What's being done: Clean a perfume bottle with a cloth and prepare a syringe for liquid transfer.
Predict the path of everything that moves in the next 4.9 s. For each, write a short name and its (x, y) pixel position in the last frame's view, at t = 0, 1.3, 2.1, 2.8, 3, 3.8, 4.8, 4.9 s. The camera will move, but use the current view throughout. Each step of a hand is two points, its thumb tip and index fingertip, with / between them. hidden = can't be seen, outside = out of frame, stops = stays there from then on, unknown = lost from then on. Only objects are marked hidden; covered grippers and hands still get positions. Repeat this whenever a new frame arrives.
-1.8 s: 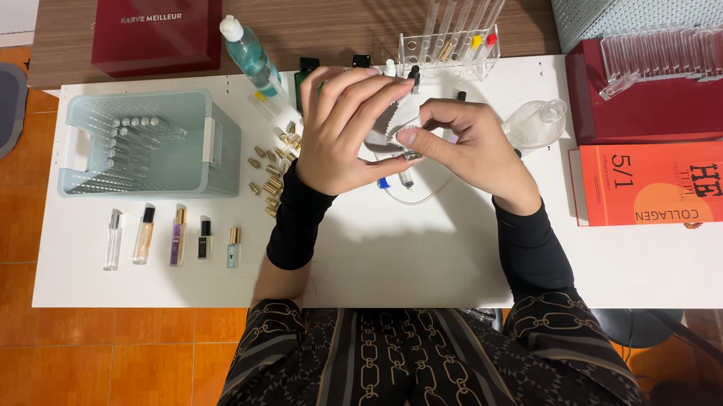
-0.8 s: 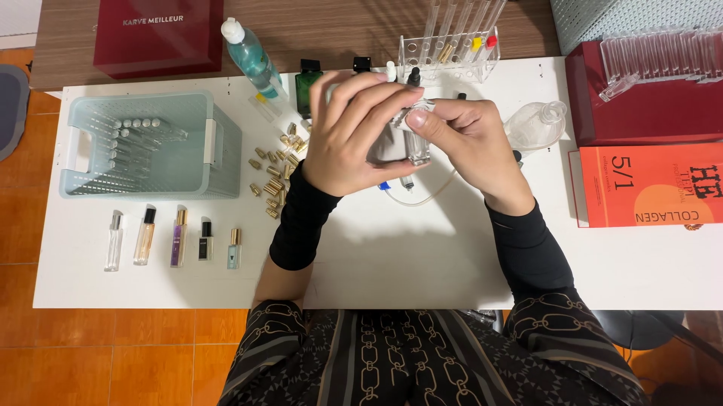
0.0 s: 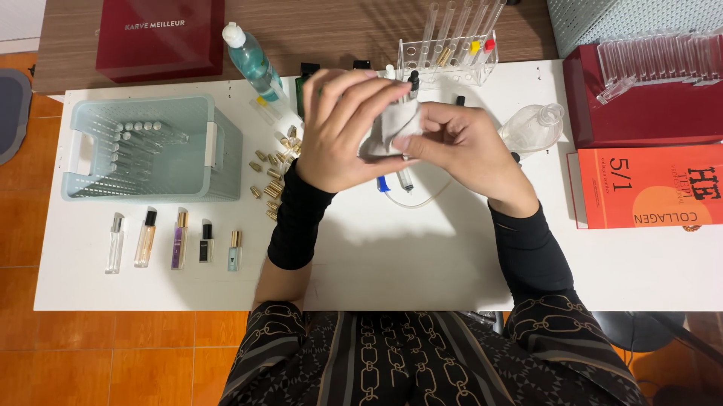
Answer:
clear glass perfume vial: (408, 124) (417, 128) (437, 126) (385, 114) (394, 119) (398, 128) (375, 120) (374, 121)
white cleaning cloth: (396, 126) (411, 131) (432, 130) (383, 127) (388, 134) (397, 122) (384, 124) (382, 125)
left hand: (414, 152)/(400, 85) (419, 164)/(409, 94) (439, 164)/(427, 88) (395, 148)/(377, 75) (402, 156)/(386, 86) (406, 157)/(388, 87) (398, 143)/(372, 80) (399, 144)/(371, 79)
right hand: (403, 147)/(403, 132) (415, 141)/(416, 130) (437, 149)/(431, 117) (389, 143)/(384, 103) (395, 149)/(389, 117) (397, 130)/(395, 130) (408, 124)/(398, 105) (404, 127)/(395, 96)

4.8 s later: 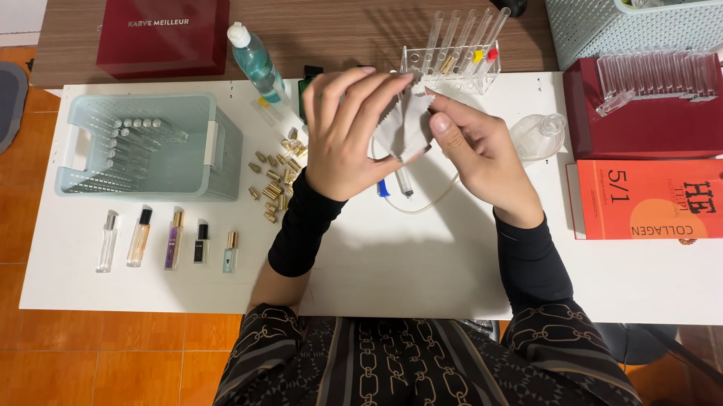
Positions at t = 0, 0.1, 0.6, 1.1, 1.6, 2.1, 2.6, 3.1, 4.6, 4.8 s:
clear glass perfume vial: (402, 120) (401, 121) (420, 141) (433, 147) (436, 142) (429, 150) (427, 150) (406, 133) (416, 139) (407, 120)
white cleaning cloth: (408, 124) (407, 125) (422, 121) (423, 131) (429, 129) (426, 130) (423, 128) (405, 119) (412, 128) (411, 131)
left hand: (422, 143)/(404, 79) (424, 144)/(403, 78) (428, 165)/(417, 95) (439, 177)/(425, 104) (441, 179)/(426, 98) (441, 195)/(423, 101) (440, 196)/(416, 105) (424, 161)/(394, 93) (429, 166)/(412, 101) (421, 149)/(402, 88)
right hand: (432, 125)/(422, 106) (430, 128)/(420, 97) (432, 125)/(424, 135) (426, 134)/(414, 127) (441, 127)/(426, 113) (447, 123)/(426, 120) (441, 126)/(420, 128) (416, 131)/(404, 129) (420, 151)/(410, 141) (417, 150)/(410, 116)

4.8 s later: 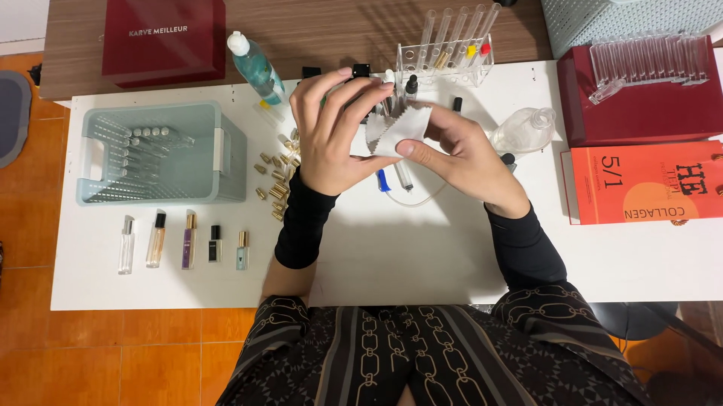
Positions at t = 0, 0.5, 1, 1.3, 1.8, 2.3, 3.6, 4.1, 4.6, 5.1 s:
clear glass perfume vial: (393, 120) (391, 118) (405, 115) (402, 126) (399, 126) (413, 139) (409, 126) (407, 128) (406, 123) (404, 137)
white cleaning cloth: (399, 130) (429, 90) (415, 129) (403, 135) (409, 135) (403, 134) (413, 128) (402, 137) (408, 135) (413, 137)
left hand: (409, 146)/(386, 90) (414, 147)/(378, 83) (419, 150)/(400, 84) (416, 146)/(403, 95) (411, 152)/(395, 97) (426, 167)/(410, 109) (425, 159)/(400, 92) (417, 155)/(401, 95) (417, 160)/(401, 89) (419, 162)/(405, 104)
right hand: (405, 147)/(397, 115) (439, 97)/(448, 96) (430, 115)/(422, 123) (407, 140)/(409, 128) (406, 141)/(418, 96) (413, 140)/(405, 144) (416, 128)/(405, 129) (405, 141)/(405, 142) (410, 145)/(397, 132) (416, 141)/(406, 99)

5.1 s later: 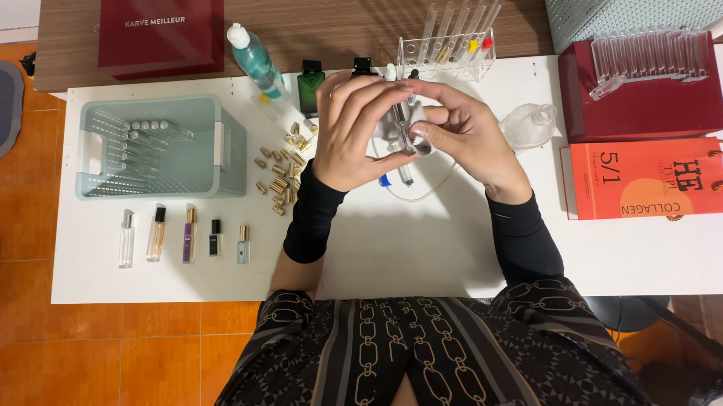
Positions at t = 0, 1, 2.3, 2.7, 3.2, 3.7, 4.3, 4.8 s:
clear glass perfume vial: (402, 124) (412, 123) (406, 133) (414, 137) (423, 163) (414, 147) (423, 152) (426, 148)
white cleaning cloth: (411, 124) (409, 128) (396, 134) (405, 137) (416, 147) (414, 122) (421, 135) (414, 134)
left hand: (417, 150)/(404, 89) (424, 146)/(412, 87) (425, 161)/(401, 99) (431, 161)/(409, 100) (440, 207)/(427, 119) (430, 173)/(406, 108) (440, 184)/(412, 122) (439, 186)/(417, 112)
right hand: (415, 128)/(404, 85) (410, 127)/(405, 126) (411, 139)/(400, 142) (415, 141)/(403, 130) (439, 145)/(409, 142) (425, 127)/(412, 111) (440, 132)/(422, 131) (430, 138)/(409, 135)

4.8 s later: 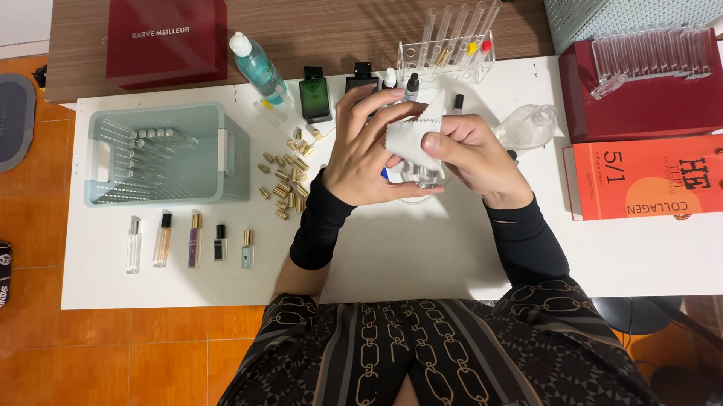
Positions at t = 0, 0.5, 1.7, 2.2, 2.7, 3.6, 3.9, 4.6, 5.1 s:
clear glass perfume vial: (426, 152) (413, 139) (413, 148) (415, 150) (416, 152) (421, 151) (418, 150) (411, 144) (421, 172)
white cleaning cloth: (415, 139) (408, 122) (409, 133) (411, 133) (415, 138) (421, 131) (415, 133) (411, 120) (404, 158)
left hand: (439, 190)/(417, 118) (426, 165)/(389, 125) (427, 178)/(404, 124) (428, 177)/(402, 127) (425, 179)/(403, 124) (432, 189)/(413, 112) (425, 180)/(404, 124) (418, 171)/(398, 112) (430, 210)/(416, 128)
right hand: (430, 142)/(409, 140) (421, 128)/(417, 110) (419, 137)/(419, 146) (416, 138)/(409, 140) (416, 140)/(430, 156) (428, 133)/(420, 136) (428, 136)/(415, 141) (415, 128)/(422, 111) (435, 139)/(420, 150)

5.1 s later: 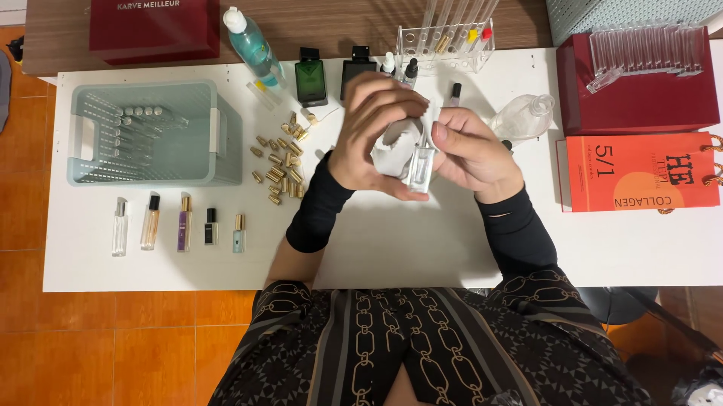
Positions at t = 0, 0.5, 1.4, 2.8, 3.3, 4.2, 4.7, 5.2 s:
clear glass perfume vial: (423, 156) (422, 136) (417, 138) (412, 128) (423, 132) (420, 126) (427, 127) (426, 126)
white cleaning cloth: (404, 142) (413, 120) (415, 115) (411, 113) (407, 129) (414, 116) (416, 122) (415, 125)
left hand: (430, 195)/(419, 109) (430, 169)/(411, 101) (430, 180)/(406, 106) (421, 160)/(406, 95) (438, 169)/(416, 90) (430, 152)/(416, 89) (436, 162)/(427, 88) (435, 169)/(427, 85)
right hand: (436, 123)/(421, 134) (430, 114)/(430, 137) (436, 118)/(420, 123) (418, 112)/(418, 100) (441, 111)/(416, 113) (429, 105)/(415, 113) (424, 116)/(411, 117) (430, 110)/(416, 110)

